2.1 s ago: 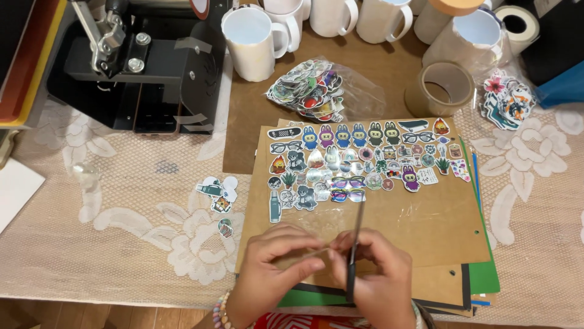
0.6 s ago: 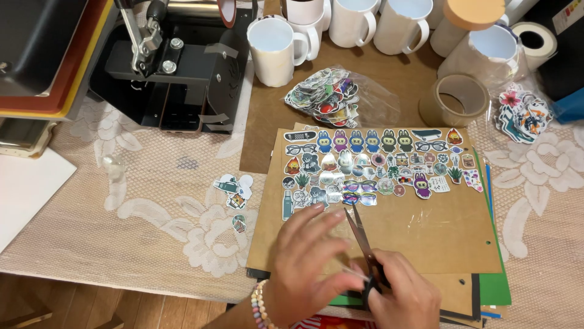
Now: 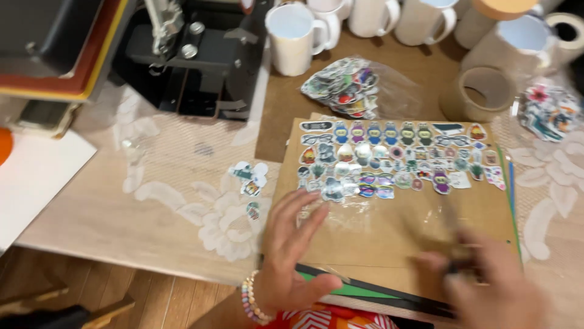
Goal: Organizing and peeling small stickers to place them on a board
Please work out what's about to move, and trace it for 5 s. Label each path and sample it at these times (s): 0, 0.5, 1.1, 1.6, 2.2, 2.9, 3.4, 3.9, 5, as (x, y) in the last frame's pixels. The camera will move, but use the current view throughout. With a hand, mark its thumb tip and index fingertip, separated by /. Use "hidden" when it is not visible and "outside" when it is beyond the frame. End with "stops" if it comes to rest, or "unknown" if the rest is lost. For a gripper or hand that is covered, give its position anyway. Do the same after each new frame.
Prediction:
black-handled scissors: (456, 239) hidden hidden hidden hidden (581, 246) stops
small gray-green sticker: (253, 211) (253, 211) (247, 220) (243, 227) (277, 262) (350, 272) (353, 268) (359, 264) (398, 250)
left hand: (334, 282)/(321, 208) (226, 261)/(229, 212) (188, 242)/(209, 210) (181, 254)/(209, 212) outside/(253, 261) (346, 325)/(351, 276) (341, 301)/(354, 272) outside/(341, 270) (315, 290)/(363, 273)

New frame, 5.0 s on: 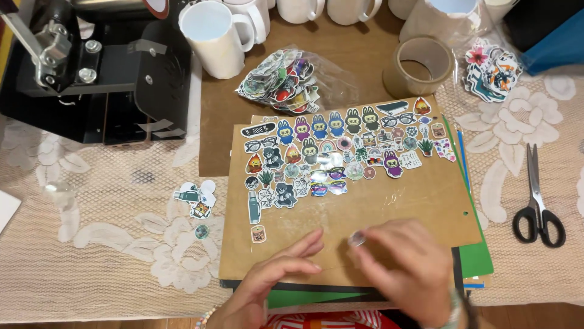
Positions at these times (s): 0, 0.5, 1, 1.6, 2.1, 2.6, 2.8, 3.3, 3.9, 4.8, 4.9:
black-handled scissors: (536, 194) (536, 194) (536, 194) (536, 194) (536, 194) (536, 194) (536, 194) (536, 194) (538, 195) (395, 283) (395, 285)
small gray-green sticker: (357, 239) (384, 174) (380, 173) (383, 171) (386, 175) stops
strip of clear tape: hidden hidden hidden hidden hidden (365, 245) (367, 241) (372, 235) (388, 258) (380, 267) (383, 267)
left hand: (254, 313)/(320, 273) (274, 295)/(317, 266) (316, 282)/(329, 238) (388, 245)/(377, 186) (355, 225)/(353, 223) (356, 252)/(357, 239) (362, 257)/(359, 236) (358, 238)/(361, 236) (381, 271)/(376, 255) (370, 269)/(374, 260) (371, 270)/(374, 259)
right hand: (353, 244)/(364, 233) (388, 185)/(385, 168) (385, 183)/(381, 165) (386, 183)/(384, 166) (396, 247)/(405, 233) (372, 251)/(375, 247) (379, 245)/(379, 243) (470, 214)/(489, 195) (530, 222)/(555, 205) (382, 303)/(382, 302) (375, 306)/(381, 299)

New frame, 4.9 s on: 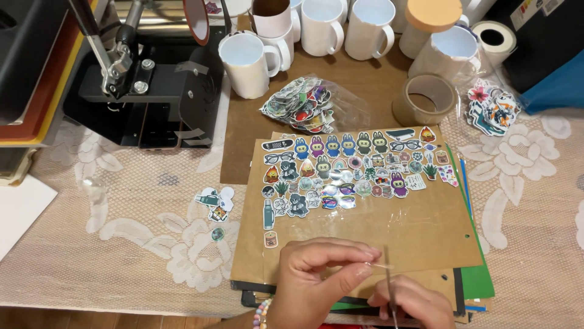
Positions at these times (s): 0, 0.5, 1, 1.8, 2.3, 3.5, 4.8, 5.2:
black-handled scissors: (391, 291) (515, 224) (528, 239) (534, 240) stops
strip of clear tape: (380, 266) (382, 265) (387, 269) (371, 285) (378, 299) (378, 299) hidden hidden
left hand: (369, 268)/(371, 258) (375, 278)/(369, 261) (383, 284)/(374, 266) (366, 309)/(363, 270) (347, 311)/(366, 305) (377, 303)/(375, 305) (378, 312)/(388, 293) (364, 305)/(373, 305)
right hand: (371, 311)/(377, 306) (472, 242)/(526, 205) (516, 255)/(531, 229) (388, 286)/(381, 284) (378, 298)/(384, 296) (381, 300)/(386, 295) (395, 312)/(392, 291) (385, 302)/(381, 299)

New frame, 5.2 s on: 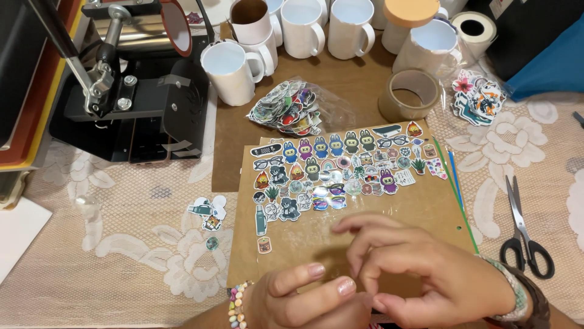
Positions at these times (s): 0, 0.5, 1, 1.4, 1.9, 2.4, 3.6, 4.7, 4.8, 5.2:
black-handled scissors: (520, 225) (520, 225) (520, 225) (520, 225) (520, 225) (518, 223) (378, 264) hidden hidden hidden
strip of clear tape: hidden hidden (358, 300) (353, 295) (361, 274) (364, 270) hidden hidden hidden hidden
left hand: (356, 304)/(365, 303) (352, 300)/(357, 301) (349, 314)/(346, 294) (346, 305)/(349, 274) (354, 278)/(353, 269) (361, 272)/(356, 264) (338, 271)/(326, 251) (269, 259)/(274, 245) (204, 247)/(198, 220) (180, 234)/(205, 197)
right hand: (371, 300)/(368, 297) (376, 297)/(372, 279) (367, 306)/(370, 292) (371, 296)/(367, 289) (430, 283)/(457, 235) (518, 254)/(532, 235) (370, 277)/(382, 267) unknown

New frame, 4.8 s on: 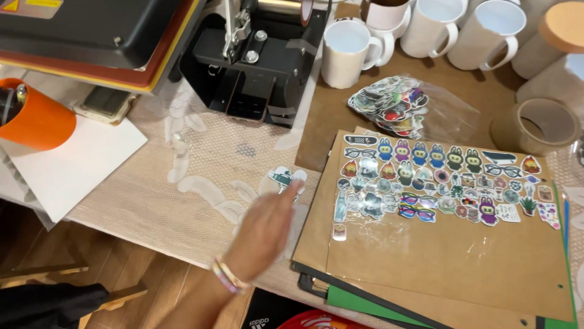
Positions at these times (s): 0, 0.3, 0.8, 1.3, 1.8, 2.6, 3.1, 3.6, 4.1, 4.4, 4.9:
teal bottle sticker: (281, 177) (281, 184) (280, 197) (367, 256) (401, 234) (393, 234) (399, 233) (400, 236) (455, 244) (582, 295) (565, 252)
left hand: (286, 213)/(300, 186) (259, 194)/(300, 167) (295, 202)/(251, 132) (352, 260)/(351, 198) (413, 328)/(409, 249) (385, 282)/(348, 257) (390, 275)/(403, 275) (397, 287)/(397, 255) (340, 261)/(289, 219) (393, 278)/(398, 226) (471, 277)/(525, 228)

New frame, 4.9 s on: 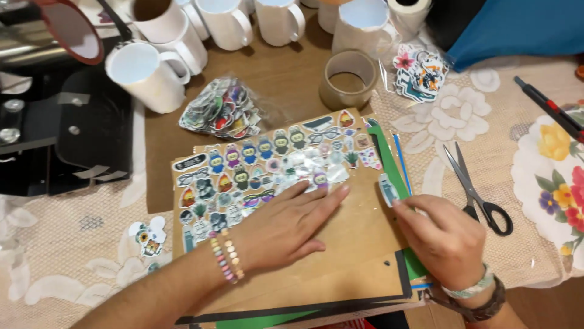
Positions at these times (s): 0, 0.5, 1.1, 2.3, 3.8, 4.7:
black-handled scissors: (468, 187) (468, 187) (468, 187) (468, 187) hidden (470, 219)
teal bottle sticker: (388, 191) (381, 188) (381, 187) (373, 192) stops
brown board covered with stickers: (287, 199) (282, 193) (282, 192) (276, 214) stops
left hand: (328, 250)/(345, 188) (358, 227)/(374, 174) (358, 228)/(374, 180) (299, 261)/(323, 236) (255, 275)/(256, 272) (255, 273)/(257, 269)
right hand: (401, 210)/(396, 205) (393, 205)/(385, 200) (389, 203)/(389, 202) (344, 243)/(349, 245) unknown

